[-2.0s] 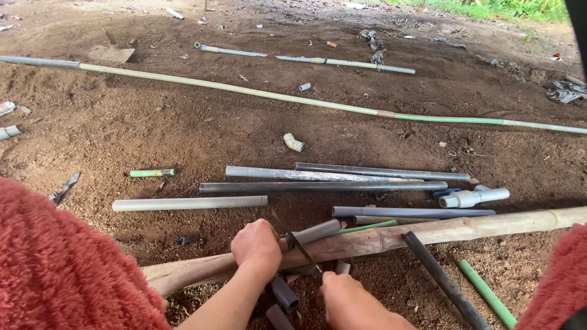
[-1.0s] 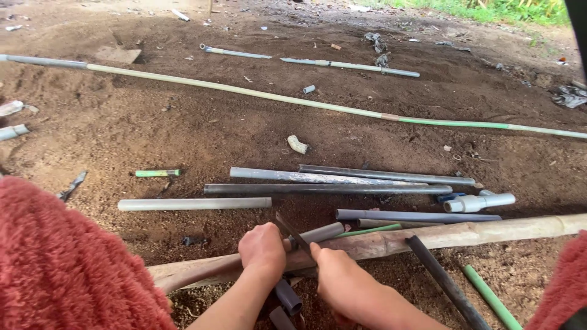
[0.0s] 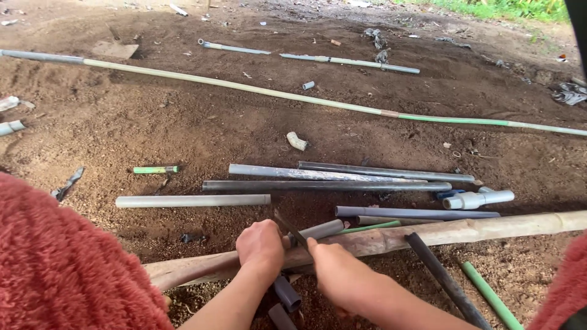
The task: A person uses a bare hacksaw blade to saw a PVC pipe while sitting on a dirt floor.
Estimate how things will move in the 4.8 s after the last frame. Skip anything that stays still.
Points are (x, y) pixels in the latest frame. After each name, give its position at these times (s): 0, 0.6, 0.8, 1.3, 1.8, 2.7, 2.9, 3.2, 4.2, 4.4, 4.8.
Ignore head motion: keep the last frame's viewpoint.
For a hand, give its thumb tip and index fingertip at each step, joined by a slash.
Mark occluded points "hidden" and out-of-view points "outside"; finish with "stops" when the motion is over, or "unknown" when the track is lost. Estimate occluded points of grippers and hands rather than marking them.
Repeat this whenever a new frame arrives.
bare hacksaw blade: (293, 233) (294, 229) (307, 244) (304, 242) (302, 238) stops
right hand: (316, 252)/(318, 259) (318, 262)/(310, 242) (346, 292)/(328, 260) (336, 283)/(322, 276) (342, 272)/(321, 271) (345, 279)/(319, 257) (338, 275)/(318, 266) (341, 278)/(321, 255) (356, 281)/(322, 261) (335, 272)/(315, 246) (343, 275)/(317, 254)

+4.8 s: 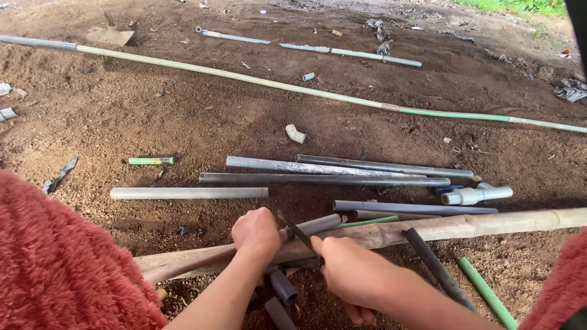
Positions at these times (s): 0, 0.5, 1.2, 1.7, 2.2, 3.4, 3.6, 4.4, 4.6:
bare hacksaw blade: (300, 234) (292, 228) (303, 236) (301, 236) (302, 235) (290, 222) (301, 235) (289, 222) (302, 236)
left hand: (282, 236)/(270, 236) (284, 235)/(269, 238) (285, 234)/(270, 238) (275, 231)/(271, 237) (272, 230)/(268, 235) (271, 231)/(272, 236) (277, 229)/(271, 235) (281, 234)/(270, 238) (285, 234)/(270, 237)
right hand: (343, 271)/(317, 249) (329, 264)/(313, 240) (349, 270)/(322, 256) (341, 286)/(324, 271) (349, 274)/(325, 271) (322, 262)/(307, 236) (351, 275)/(325, 264) (311, 241)/(319, 247) (366, 274)/(336, 271)

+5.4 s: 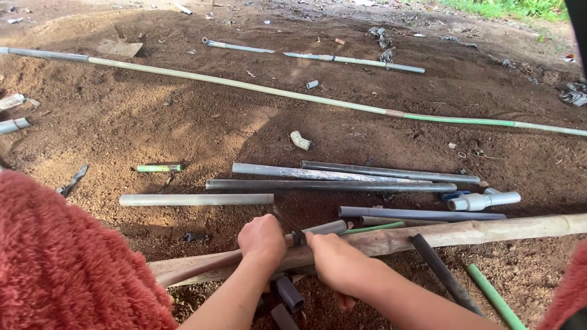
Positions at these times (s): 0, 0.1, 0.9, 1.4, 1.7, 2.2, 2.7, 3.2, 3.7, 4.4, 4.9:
bare hacksaw blade: (293, 227) (294, 229) (293, 229) (293, 231) (305, 239) (308, 239) (305, 238) (304, 236) (298, 234) (297, 231) (302, 235)
right hand: (322, 251)/(310, 250) (327, 259)/(321, 262) (329, 256)/(328, 268) (326, 257)/(321, 264) (368, 275)/(342, 283) (370, 272)/(331, 280) (356, 267)/(339, 279) (357, 268)/(343, 280) (353, 271)/(350, 285) (342, 257)/(321, 266) (348, 269)/(326, 274)

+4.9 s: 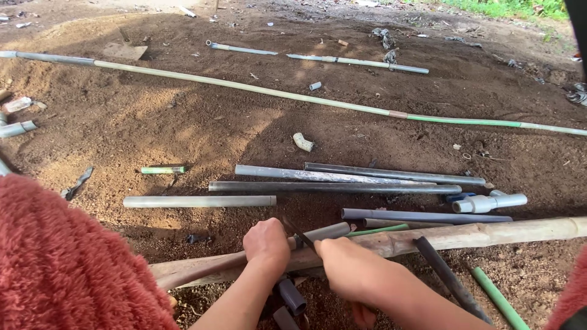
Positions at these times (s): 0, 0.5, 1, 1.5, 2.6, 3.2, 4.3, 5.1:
bare hacksaw blade: (302, 237) (350, 197) (413, 193) (401, 199) (394, 189) (375, 179) (393, 164) (401, 150)
brown PVC pipe with grey end: (234, 261) (230, 261) (251, 227) (255, 256) (267, 244) (281, 247) (270, 234) (270, 242)
left hand: (289, 242)/(278, 244) (282, 249)/(278, 247) (307, 221)/(315, 206) (351, 257)/(318, 253) (337, 205)/(341, 222) (324, 206)/(335, 230) (325, 185)/(334, 184) (354, 227)/(345, 232)
right hand: (347, 270)/(326, 275) (374, 212)/(370, 229) (400, 191)/(381, 209) (372, 200)/(363, 214) (371, 199)/(364, 204) (374, 171)/(354, 202) (389, 153)/(362, 188) (407, 150)/(376, 175)

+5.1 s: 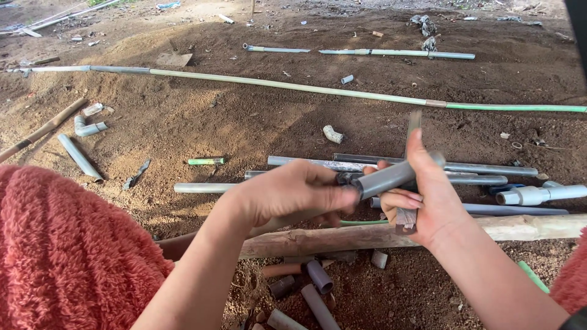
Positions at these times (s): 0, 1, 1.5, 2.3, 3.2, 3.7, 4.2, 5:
bare hacksaw blade: (415, 128) (340, 236) (334, 238) (322, 223) (322, 217) stops
brown PVC pipe with grey end: (280, 220) (265, 253) (268, 250) (267, 250) (273, 249) stops
left hand: (356, 203)/(351, 210) (318, 238)/(321, 231) (307, 233)/(307, 237) (309, 228)/(309, 235) (310, 227)/(310, 233) (314, 227)/(315, 234) (315, 228)/(315, 235) (311, 231)/(313, 236)
right hand: (420, 128)/(389, 156) (369, 283)/(353, 246) (378, 304)/(351, 248) (355, 271)/(338, 237) (362, 260)/(339, 230) (361, 260)/(341, 229) (354, 254)/(336, 226) (355, 261)/(342, 234)

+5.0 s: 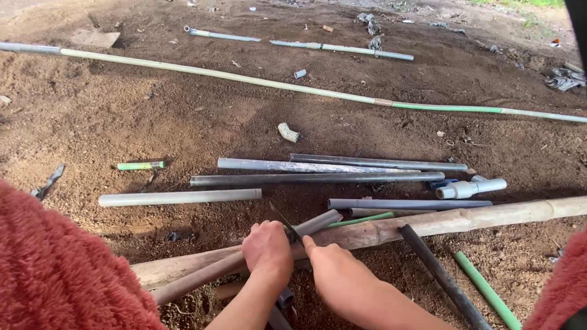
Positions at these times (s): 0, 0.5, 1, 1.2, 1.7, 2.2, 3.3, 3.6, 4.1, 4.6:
bare hacksaw blade: (287, 224) (289, 226) (289, 227) (299, 237) (300, 238) (304, 240) (303, 238) (299, 237) stops
right hand: (323, 270)/(308, 241) (312, 240)/(329, 292) (315, 241)/(331, 291) (331, 256)/(338, 297) (350, 285)/(328, 271) (362, 290)/(331, 276) (353, 281)/(323, 254) (328, 256)/(345, 306) (336, 270)/(320, 260) (346, 279)/(317, 260)

